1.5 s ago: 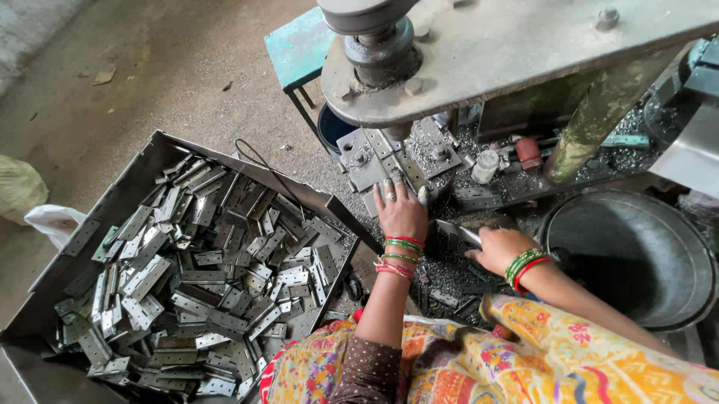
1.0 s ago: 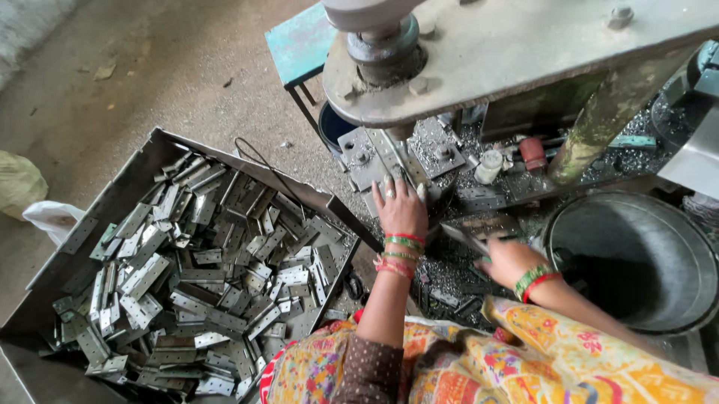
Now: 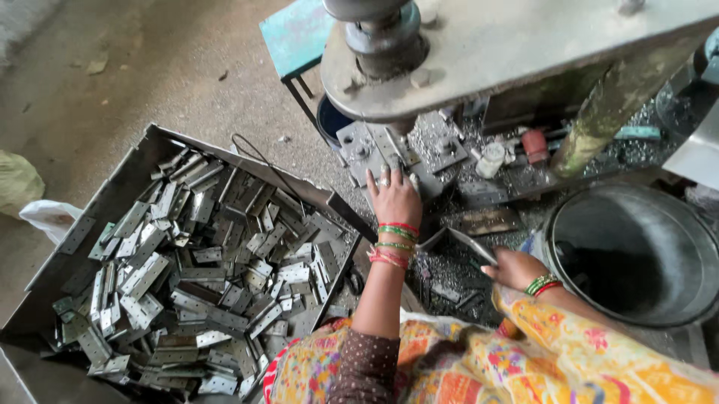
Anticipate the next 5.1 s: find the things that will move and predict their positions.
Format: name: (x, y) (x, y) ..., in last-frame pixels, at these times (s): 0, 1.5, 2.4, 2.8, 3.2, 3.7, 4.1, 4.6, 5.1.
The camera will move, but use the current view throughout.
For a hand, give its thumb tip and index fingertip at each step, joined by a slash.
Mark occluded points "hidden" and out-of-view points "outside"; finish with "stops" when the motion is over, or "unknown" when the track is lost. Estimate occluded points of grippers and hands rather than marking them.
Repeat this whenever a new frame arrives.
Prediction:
metal drill press lever handle: (473, 246) (464, 236) (477, 255) (471, 243) (472, 244) (472, 244) (476, 261) (480, 244) (481, 239)
steel hinge with holes: (392, 150) (392, 181) (409, 175) (401, 168) (398, 164) (389, 149) (390, 153) (392, 148) (392, 148)
left hand: (411, 185)/(405, 185) (408, 201)/(394, 181) (422, 194)/(408, 183) (423, 187)/(409, 187) (412, 184)/(406, 184) (412, 183)/(406, 186) (408, 180)/(404, 181) (310, 221)/(292, 211) (292, 233)/(285, 224)
right hand: (482, 272)/(494, 264) (475, 240)/(493, 215) (488, 277)/(500, 261) (481, 272)/(498, 257) (481, 269)/(498, 258) (481, 267)/(499, 260) (488, 279)/(501, 270) (491, 266)/(511, 258) (491, 260)/(512, 254)

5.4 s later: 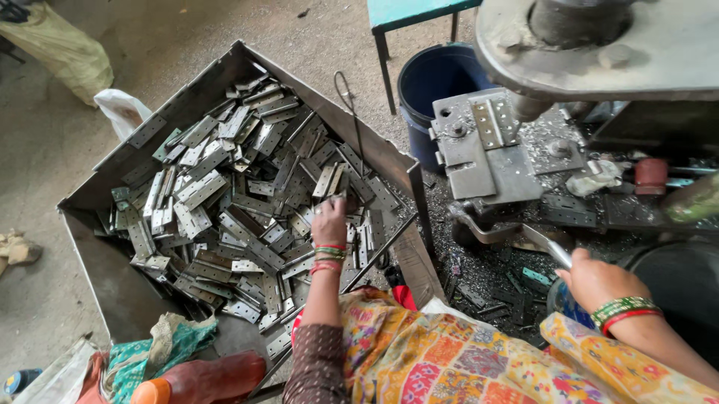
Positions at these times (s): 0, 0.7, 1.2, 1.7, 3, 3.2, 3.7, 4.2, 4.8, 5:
metal drill press lever handle: (554, 249) (545, 250) (541, 262) (547, 255) (544, 255) (543, 245) (550, 247) stops
steel hinge with holes: (330, 182) (518, 166) (507, 158) (498, 146) (495, 123) (495, 126) (496, 125) (530, 194) (503, 170) (510, 169)
left hand: (340, 204)/(339, 200) (528, 203)/(527, 177) (517, 184)/(496, 169) (510, 175)/(495, 176) (494, 176)/(489, 171) (494, 168)/(488, 167) (504, 167)/(494, 162) (526, 202)/(521, 198) (509, 199)/(484, 173) (514, 199)/(499, 184)
right hand: (560, 272)/(584, 269) (567, 268)/(573, 266) (550, 285)/(565, 282) (551, 279)/(573, 272) (547, 290)/(565, 288) (548, 278)/(570, 272) (551, 269)/(576, 263) (568, 254)/(599, 235) (567, 258)/(594, 235) (563, 261)/(588, 240)

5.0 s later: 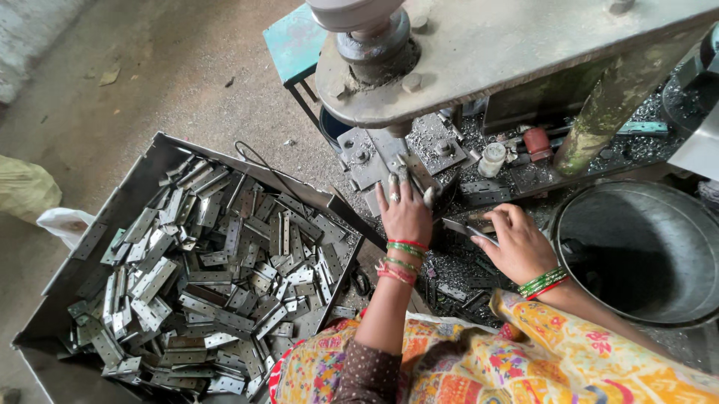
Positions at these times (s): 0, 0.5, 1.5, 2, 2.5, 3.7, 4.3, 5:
metal drill press lever handle: (465, 230) (475, 248) (480, 238) (483, 248) (490, 237) (472, 233) (477, 237) (483, 249)
steel hinge with holes: (412, 176) (408, 175) (391, 146) stops
steel hinge with holes: hidden hidden hidden hidden hidden (397, 184) (411, 169) (407, 161)
left hand: (427, 199)/(413, 190) (421, 189)/(408, 182) (413, 176)/(407, 179) (409, 178)/(406, 176) (306, 237)/(283, 231) (392, 219)/(377, 190) (426, 193)/(415, 189) (417, 185)/(412, 179)
right hand: (476, 240)/(489, 216) (485, 269)/(499, 254) (490, 267)/(503, 256) (495, 267)/(508, 257) (497, 256)/(515, 248) (482, 259)/(498, 246) (491, 260)/(500, 239) (496, 265)/(512, 257)

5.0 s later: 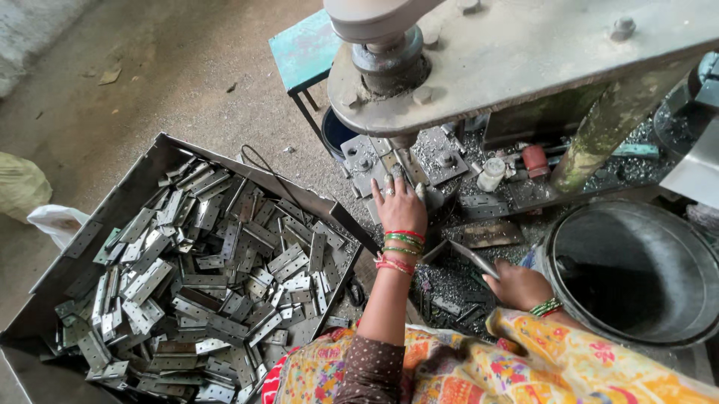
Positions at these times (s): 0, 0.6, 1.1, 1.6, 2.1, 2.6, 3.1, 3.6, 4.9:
metal drill press lever handle: (474, 258) (475, 258) (477, 265) (466, 239) (462, 241) (461, 240) (474, 259) (473, 257) (486, 249)
steel hinge with holes: (404, 168) (395, 159) (393, 157) (434, 211) (391, 190) (412, 184) (410, 184) (401, 166) (393, 153)
left hand: (413, 192)/(408, 187) (407, 189)/(404, 187) (407, 182)/(404, 181) (437, 235)/(429, 222) (418, 202)/(405, 179) (431, 201)/(413, 199) (418, 201)/(411, 195) (417, 196)/(410, 191) (312, 236)/(305, 228)
right hand: (486, 273)/(502, 267) (487, 278)/(497, 271) (489, 280)/(502, 273) (473, 242)/(491, 222) (473, 245)/(491, 225) (474, 250)/(490, 229) (481, 282)/(489, 262) (482, 285)/(494, 276) (493, 270)/(514, 265)

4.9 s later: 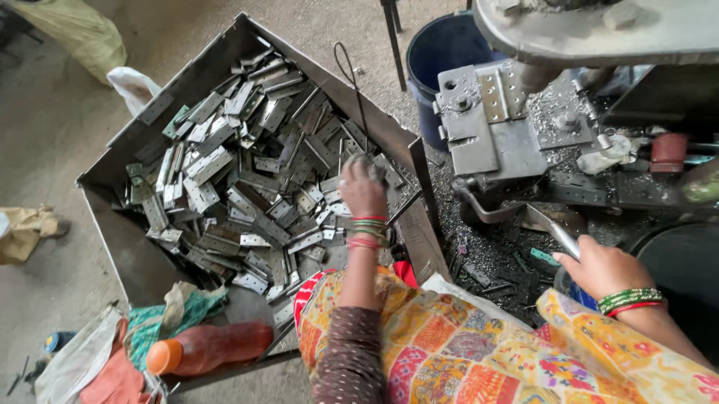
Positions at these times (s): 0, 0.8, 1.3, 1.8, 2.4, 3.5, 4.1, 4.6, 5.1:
metal drill press lever handle: (558, 233) (552, 228) (547, 229) (545, 225) (539, 240) (541, 239) (541, 233) (541, 244) (555, 221)
steel hinge with holes: hidden (341, 168) (463, 145) (496, 157) (496, 138) (486, 109) (484, 106) (481, 103) (517, 173)
left hand: (369, 170)/(364, 160) (339, 197)/(350, 189) (470, 178)/(476, 145) (520, 203)/(499, 166) (519, 166)/(501, 155) (513, 152)/(495, 151) (502, 139)/(493, 132) (500, 136)/(493, 137) (524, 189)/(520, 180)
right hand: (560, 258)/(585, 259) (556, 253)/(578, 251) (548, 255)/(570, 247) (543, 255)/(572, 247) (545, 265)/(567, 262) (545, 266)/(563, 265) (547, 255)/(569, 252) (545, 264)/(565, 260) (571, 232)/(604, 210)

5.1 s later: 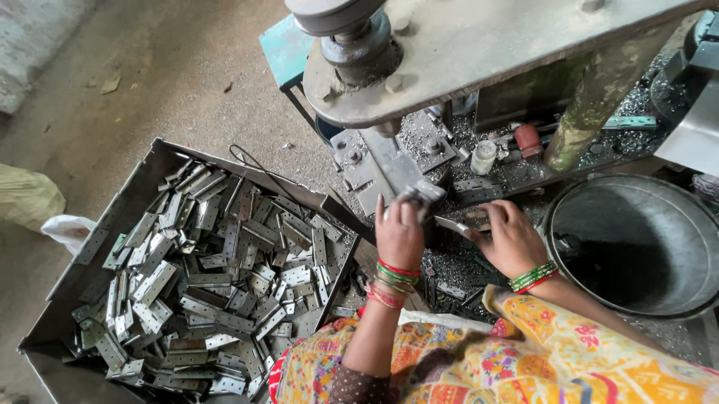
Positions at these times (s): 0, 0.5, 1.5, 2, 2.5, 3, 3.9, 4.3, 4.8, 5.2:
metal drill press lever handle: (454, 226) (454, 224) (463, 230) (464, 228) (464, 231) (462, 231) (475, 232) (474, 227) (461, 230) (459, 231)
steel hinge with holes: (421, 194) (377, 177) (392, 158) (388, 152) (385, 149) (380, 144) stops
steel hinge with holes: hidden hidden hidden hidden hidden hidden hidden (267, 240) (356, 196) (402, 180)
left hand: (418, 208)/(412, 202) (390, 200)/(366, 181) (412, 181)/(398, 180) (400, 175)/(396, 177) (399, 180)/(395, 177) (403, 175)/(396, 175) (274, 232)/(251, 232) (274, 246)/(256, 242) (355, 210)/(339, 188) (425, 204)/(405, 191)
right hand: (468, 231)/(485, 205) (468, 234)/(482, 210) (477, 258)/(492, 242) (476, 255)/(494, 244) (474, 254)/(493, 244) (474, 252)/(491, 243) (487, 251)/(505, 244) (486, 247)/(503, 241) (475, 252)/(489, 242) (477, 252)/(489, 240)

